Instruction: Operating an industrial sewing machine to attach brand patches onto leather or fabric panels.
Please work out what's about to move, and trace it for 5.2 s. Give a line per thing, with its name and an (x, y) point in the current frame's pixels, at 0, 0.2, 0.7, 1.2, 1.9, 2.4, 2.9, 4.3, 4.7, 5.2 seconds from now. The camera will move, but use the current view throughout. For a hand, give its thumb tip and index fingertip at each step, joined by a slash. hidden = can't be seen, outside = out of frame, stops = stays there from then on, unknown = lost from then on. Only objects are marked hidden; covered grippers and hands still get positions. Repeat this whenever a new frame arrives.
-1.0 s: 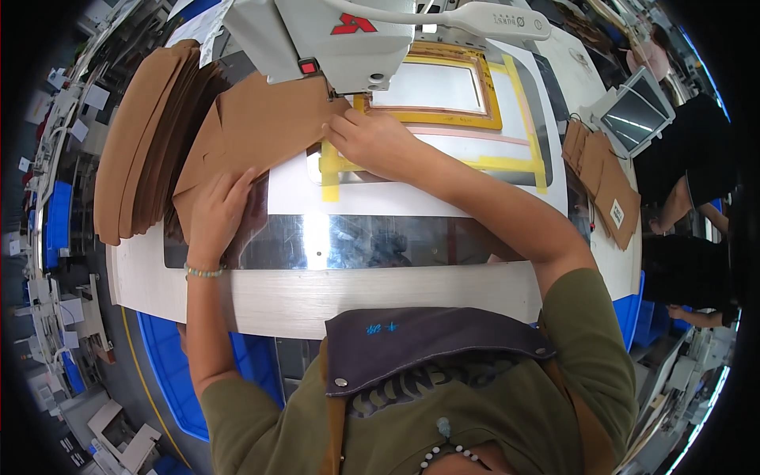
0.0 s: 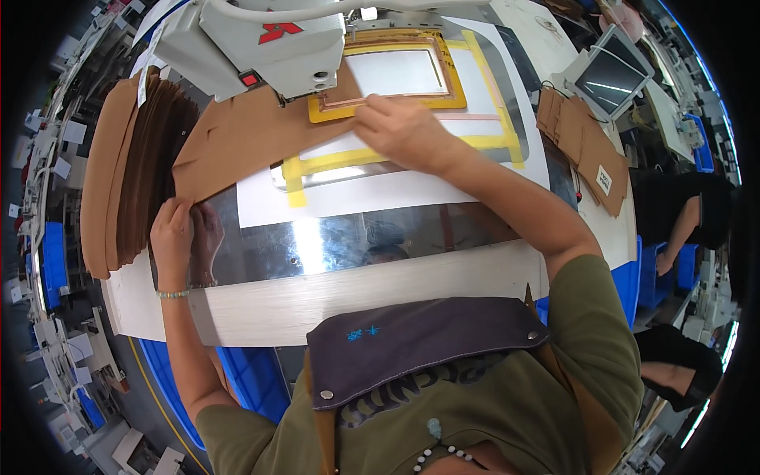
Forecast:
large brown fabric panel: (267, 126) (347, 89) (376, 84) (397, 81) (385, 79) stops
left hand: (186, 210)/(187, 201) (229, 164)/(235, 150) (247, 142)/(256, 127) (269, 130)/(276, 118) (282, 114)/(286, 104) (246, 106)/(239, 92) unknown
right hand: (371, 135)/(369, 131) (451, 122)/(447, 117) (481, 129)/(477, 115) (496, 110)/(493, 104) (492, 129)/(487, 106) (500, 124)/(496, 98) (482, 127)/(481, 102) (499, 132)/(493, 111) stops

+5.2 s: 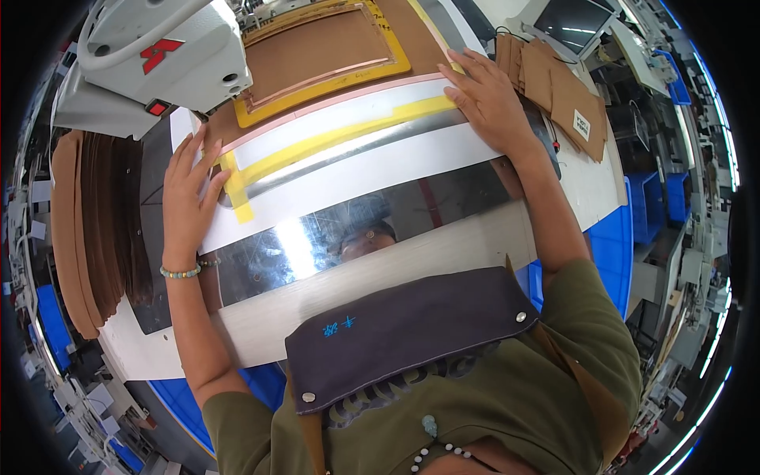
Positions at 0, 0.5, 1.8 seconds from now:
small brown patch with white label: (578, 113) (577, 113) (291, 63)
left hand: (221, 171)/(220, 140) (208, 171)/(214, 139) (232, 104)/(236, 86)
right hand: (450, 92)/(444, 69) (513, 69)/(513, 50) (313, 57)/(303, 56)

